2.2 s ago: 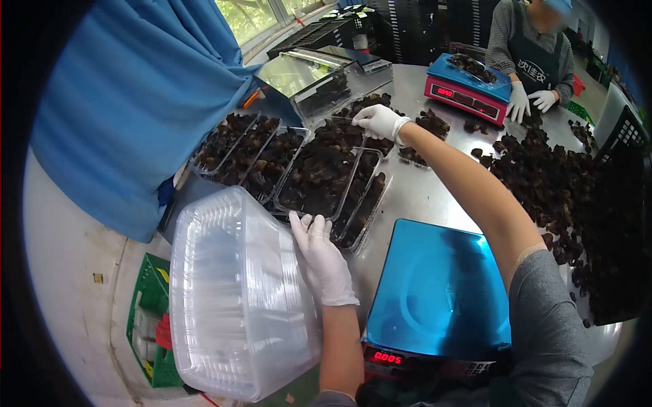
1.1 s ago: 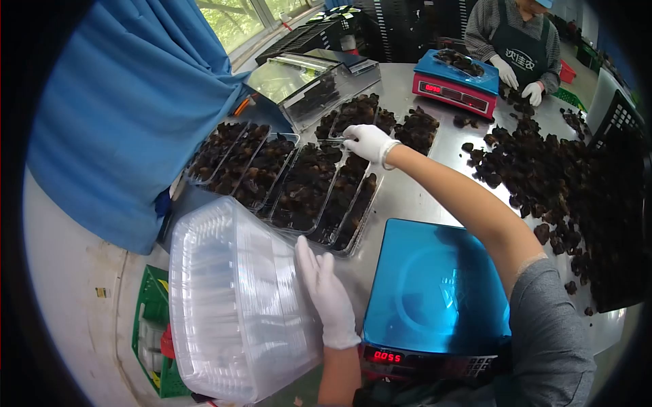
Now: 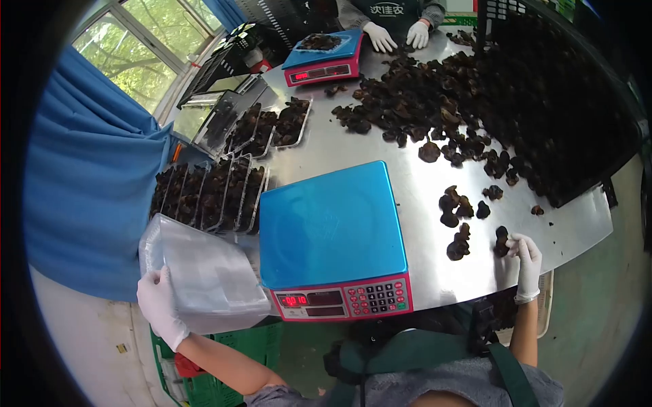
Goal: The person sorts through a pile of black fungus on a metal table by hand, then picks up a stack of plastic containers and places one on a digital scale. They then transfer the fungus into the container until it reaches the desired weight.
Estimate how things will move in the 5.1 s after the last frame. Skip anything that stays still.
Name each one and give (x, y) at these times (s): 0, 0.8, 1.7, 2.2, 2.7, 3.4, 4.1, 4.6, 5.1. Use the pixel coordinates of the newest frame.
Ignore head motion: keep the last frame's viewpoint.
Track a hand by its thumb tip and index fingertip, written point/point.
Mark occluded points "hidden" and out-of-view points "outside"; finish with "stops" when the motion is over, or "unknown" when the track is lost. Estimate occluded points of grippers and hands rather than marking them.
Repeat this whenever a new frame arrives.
empty clear plastic tray: (154, 265) (149, 251) (155, 268) (155, 267) (156, 257) (154, 259) (255, 200) (344, 222) (344, 222)
left hand: (163, 268)/(161, 278) (155, 266)/(158, 280) (163, 254)/(163, 274) (162, 254)/(165, 268) (162, 239)/(157, 245) (158, 235)/(159, 246) (295, 244)/(281, 252) (363, 232)/(359, 242) (446, 294)/(450, 284)
right hand: (519, 240)/(510, 237) (525, 254)/(517, 249) (521, 255)/(515, 249) (519, 258)/(513, 251) (515, 260)/(510, 255) (513, 261)/(509, 256) (511, 260)/(510, 253) (515, 258)/(513, 251) (507, 256)/(516, 241)

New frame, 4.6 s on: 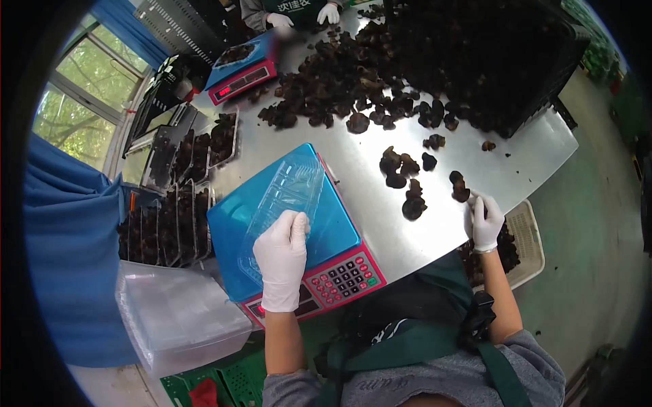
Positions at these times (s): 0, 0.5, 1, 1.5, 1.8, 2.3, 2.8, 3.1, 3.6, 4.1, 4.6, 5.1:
small bunch of black fungus: (403, 180) (403, 180) (407, 183) (413, 190) (399, 186) stops
small brown fungus scrap: hidden hidden hidden hidden hidden hidden (427, 175) (429, 175) (516, 191) hidden hidden hidden
oval black fungus piece: hidden hidden hidden hidden hidden hidden hidden hidden hidden hidden (440, 137) (416, 130)
left hand: (299, 215)/(301, 227) (407, 253)/(409, 242) (441, 233)/(404, 196) (439, 236)/(405, 199) (436, 236)/(403, 202) (433, 234)/(396, 202) (437, 233)/(409, 199) (441, 234)/(425, 205) stops
right hand: (479, 198)/(475, 192) (470, 199)/(473, 180) (407, 152)/(401, 133) (386, 102)/(390, 82) (406, 189)/(391, 172) (400, 136)/(389, 130) (436, 140)/(428, 135) (443, 174)/(435, 167) (518, 193)/(515, 183) (437, 125)/(429, 116) (464, 159)/(462, 141) (425, 127)/(417, 121)

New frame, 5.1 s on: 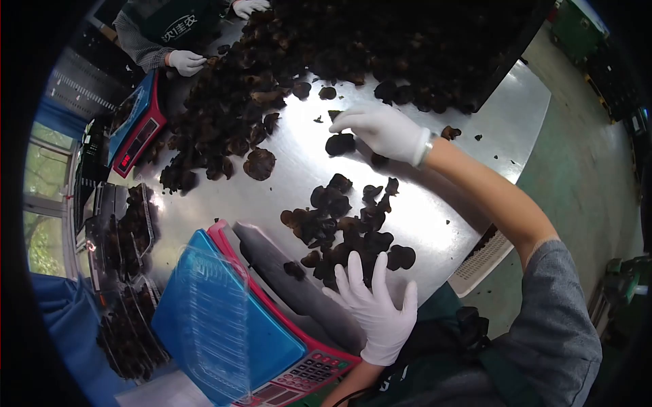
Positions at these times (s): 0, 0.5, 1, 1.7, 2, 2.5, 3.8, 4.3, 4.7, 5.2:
thin fungus scrap: (334, 115) (347, 111) (510, 206) hidden hidden hidden hidden hidden hidden hidden
oval black fungus piece: (340, 144) (338, 142) (338, 142) (299, 157) (300, 149) stops
curled amber fungus piece: (450, 133) (450, 133) (450, 133) (450, 133) (450, 133) (450, 133) (450, 133) (557, 128) hidden hidden
right hand: (351, 137)/(339, 131) (356, 119)/(362, 114) (517, 190)/(513, 185) (327, 171)/(310, 162) (348, 123)/(338, 101) (339, 138)/(340, 135) (485, 234)/(486, 201) (488, 147)/(512, 117) (524, 137)/(529, 137) (405, 59)/(413, 35)

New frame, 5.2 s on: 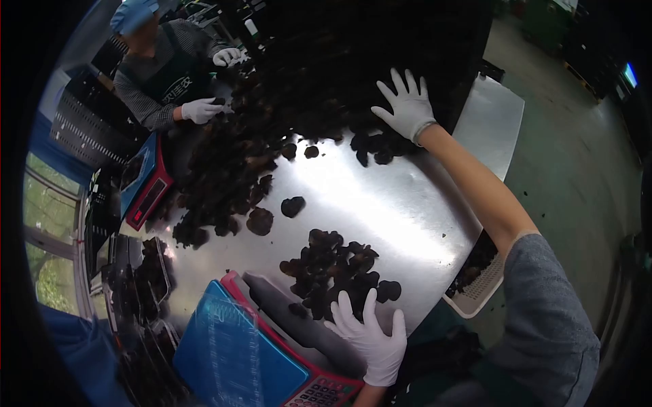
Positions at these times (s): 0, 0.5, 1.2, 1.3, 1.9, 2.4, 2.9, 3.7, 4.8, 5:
ragged black fungus piece: hidden hidden hidden (394, 231) (394, 231) (394, 231) (394, 231) (394, 231) (413, 244) (440, 226)
right hand: (373, 110)/(377, 84) (380, 208)/(377, 171) (356, 227)/(344, 210) (389, 164)/(388, 141) (428, 191)/(425, 190) (446, 230)/(440, 219) (432, 220)/(429, 213) (406, 187)/(400, 177) (426, 255)/(419, 232) (448, 232)/(441, 225)

